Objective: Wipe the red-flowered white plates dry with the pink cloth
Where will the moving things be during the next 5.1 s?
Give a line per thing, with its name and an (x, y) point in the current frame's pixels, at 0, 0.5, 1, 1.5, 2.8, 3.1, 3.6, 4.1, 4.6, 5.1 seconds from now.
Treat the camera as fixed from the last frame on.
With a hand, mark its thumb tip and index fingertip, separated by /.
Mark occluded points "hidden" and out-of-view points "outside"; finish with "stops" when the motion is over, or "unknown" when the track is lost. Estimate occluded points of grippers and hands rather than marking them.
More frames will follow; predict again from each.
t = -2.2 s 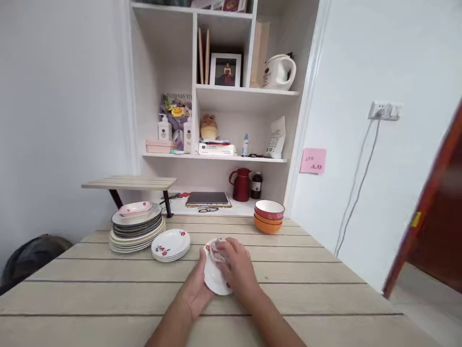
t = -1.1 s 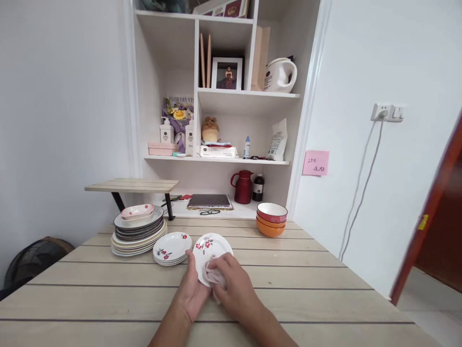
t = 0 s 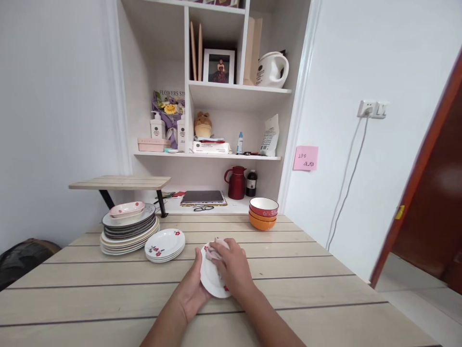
white plate with red flowers: (217, 270) (210, 259) (202, 255) (213, 264) (215, 268) (200, 252) (210, 262) (214, 267) (196, 252) (216, 267)
pink cloth: (216, 251) (205, 266) (212, 261) (221, 248) (221, 248) (208, 263) (217, 251) (208, 256) (209, 259) (221, 250)
left hand: (204, 250)/(222, 248) (192, 247)/(211, 243) (182, 247)/(202, 236) (198, 248)/(217, 244) (198, 249)/(218, 246) (177, 246)/(197, 235) (192, 247)/(212, 242) (198, 248)/(218, 246) (172, 247)/(189, 234) (201, 249)/(220, 245)
right hand: (219, 259)/(210, 245) (207, 276)/(196, 259) (214, 269)/(207, 255) (222, 255)/(215, 242) (223, 255)/(216, 238) (209, 270)/(203, 250) (221, 259)/(214, 242) (213, 267)/(201, 248) (216, 269)/(203, 253) (226, 257)/(217, 241)

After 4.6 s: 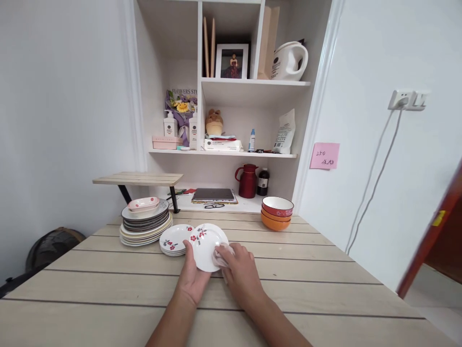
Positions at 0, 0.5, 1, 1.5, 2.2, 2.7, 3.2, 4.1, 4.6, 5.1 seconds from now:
white plate with red flowers: (209, 248) (229, 264) (206, 246) (217, 252) (246, 245) (237, 253) (234, 254) (230, 249) (214, 241) (226, 248)
pink cloth: (222, 255) (234, 248) (219, 258) (243, 257) (266, 253) (261, 244) (248, 240) (250, 236) (231, 250) (243, 236)
left hand: (186, 242)/(202, 230) (214, 245)/(233, 242) (198, 242)/(204, 234) (210, 244)/(218, 237) (221, 251)/(218, 231) (235, 263)/(237, 248) (240, 263)/(241, 250) (234, 257)/(232, 241) (218, 247)/(216, 234) (229, 256)/(230, 242)
right hand: (229, 266)/(216, 249) (238, 254)/(229, 238) (223, 268)/(215, 239) (238, 242)/(233, 237) (256, 246)/(258, 232) (263, 231)/(258, 230) (242, 242)/(245, 227) (249, 236)/(242, 226) (234, 252)/(227, 246) (242, 240)/(235, 231)

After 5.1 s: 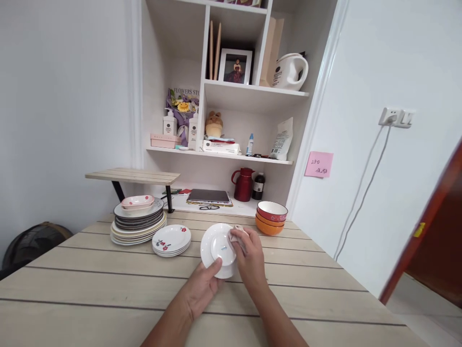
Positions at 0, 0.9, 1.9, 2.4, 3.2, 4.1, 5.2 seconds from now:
white plate with red flowers: (220, 251) (232, 254) (221, 253) (219, 255) (220, 258) (216, 250) (225, 256)
pink cloth: (238, 239) (254, 258) (243, 265) (243, 240) (212, 249) (213, 269) (214, 259)
left hand: (223, 258)/(225, 244) (218, 264)/(233, 247) (211, 249)/(211, 237) (210, 250)/(210, 240) (212, 251)/(215, 241) (208, 247)/(211, 241) (211, 248)/(218, 243)
right hand: (237, 243)/(230, 234) (250, 234)/(236, 233) (241, 236)/(236, 238) (238, 243)/(240, 232) (220, 259)/(210, 243) (216, 270)/(213, 258) (218, 264)/(213, 250)

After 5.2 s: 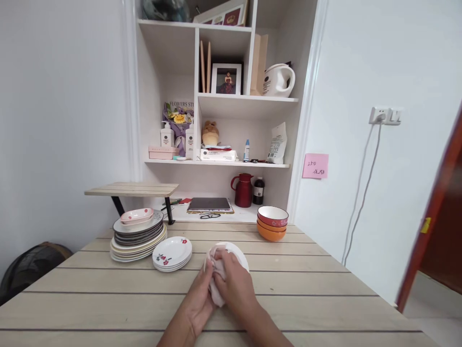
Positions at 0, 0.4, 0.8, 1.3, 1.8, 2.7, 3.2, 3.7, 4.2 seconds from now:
white plate with red flowers: (227, 268) (217, 263) (217, 264) (228, 262) (223, 263) (228, 260) (226, 264) (219, 272) (220, 267)
pink cloth: (216, 272) (207, 262) (209, 259) (224, 264) (233, 268) (227, 276) (218, 271) (211, 260) (228, 272)
left hand: (213, 260)/(220, 254) (210, 260)/(205, 250) (208, 258)/(202, 249) (211, 261)/(206, 242) (231, 275)/(239, 259) (226, 271)/(232, 259) (214, 268)/(218, 251) (207, 263)/(203, 241) (218, 268)/(221, 247)
right hand: (220, 277)/(214, 262) (244, 247)/(245, 241) (238, 248)/(215, 250) (238, 253)/(225, 252) (242, 249)/(224, 250) (242, 250)/(227, 250) (237, 252)/(224, 252) (230, 255)/(217, 257) (232, 255)/(222, 254)

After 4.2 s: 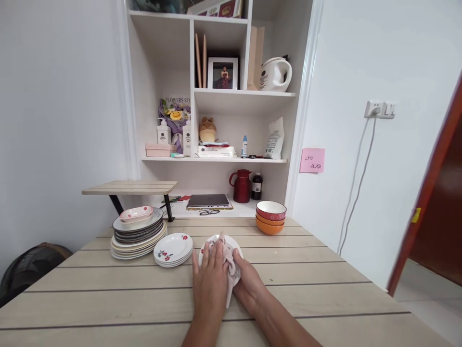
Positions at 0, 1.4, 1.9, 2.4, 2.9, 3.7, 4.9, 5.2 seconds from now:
white plate with red flowers: (220, 261) (229, 257) (231, 282) (226, 264) (232, 270) (236, 266) (227, 266) (228, 266)
pink cloth: (229, 266) (219, 262) (216, 264) (211, 261) (213, 263) (224, 270) (211, 261) (196, 256)
left hand: (219, 263)/(222, 242) (225, 256)/(216, 249) (222, 259)/(219, 254) (216, 254)/(207, 248) (221, 259)/(218, 252) (231, 266)/(229, 258) (217, 254)/(211, 248) (201, 252)/(180, 240)
right hand: (232, 249)/(223, 249) (238, 246)/(233, 243) (231, 255)/(228, 247) (231, 249)/(228, 247) (248, 238)/(232, 244) (241, 244)/(236, 248) (234, 251)/(220, 249) (238, 252)/(226, 252)

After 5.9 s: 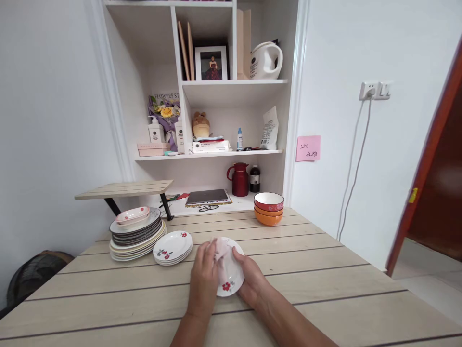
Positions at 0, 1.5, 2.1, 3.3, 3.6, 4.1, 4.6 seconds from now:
white plate with red flowers: (224, 267) (227, 261) (230, 258) (220, 270) (227, 259) (221, 272) (231, 256)
pink cloth: (221, 258) (218, 251) (231, 257) (227, 256) (215, 258) (221, 265) (240, 268)
left hand: (215, 258)/(217, 243) (213, 257)/(218, 241) (222, 256)/(216, 238) (219, 260)/(227, 249) (212, 255)/(212, 246) (210, 256)/(214, 241) (241, 276)/(235, 246)
right hand: (231, 247)/(223, 248) (236, 242)/(224, 243) (240, 241)/(225, 240) (229, 243)/(217, 247) (241, 238)/(223, 240) (228, 245)/(217, 248) (244, 237)/(230, 242)

